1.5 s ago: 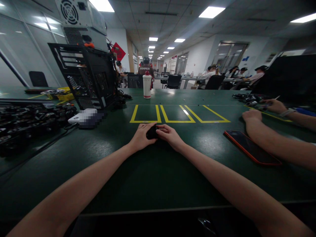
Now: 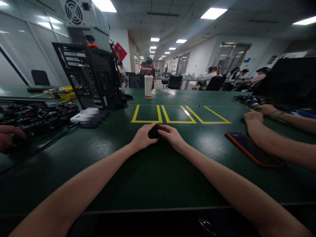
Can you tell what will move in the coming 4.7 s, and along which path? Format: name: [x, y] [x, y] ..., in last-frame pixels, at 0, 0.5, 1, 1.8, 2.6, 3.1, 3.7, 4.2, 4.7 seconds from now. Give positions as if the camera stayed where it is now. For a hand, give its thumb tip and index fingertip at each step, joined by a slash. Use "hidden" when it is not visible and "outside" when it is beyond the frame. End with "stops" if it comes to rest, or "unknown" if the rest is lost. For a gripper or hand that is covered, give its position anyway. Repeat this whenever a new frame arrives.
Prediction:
right hand: [158, 132]/[158, 126] [159, 131]/[158, 126] [159, 131]/[158, 127] [159, 134]/[158, 126] [159, 129]/[158, 126] [158, 134]/[157, 125] [166, 135]/[158, 127] stops

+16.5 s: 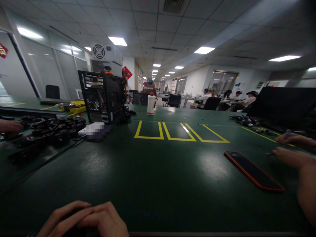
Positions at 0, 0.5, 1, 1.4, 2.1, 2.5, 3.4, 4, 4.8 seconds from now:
black computer mouse: hidden hidden [45, 181] [55, 176] [156, 147] stops

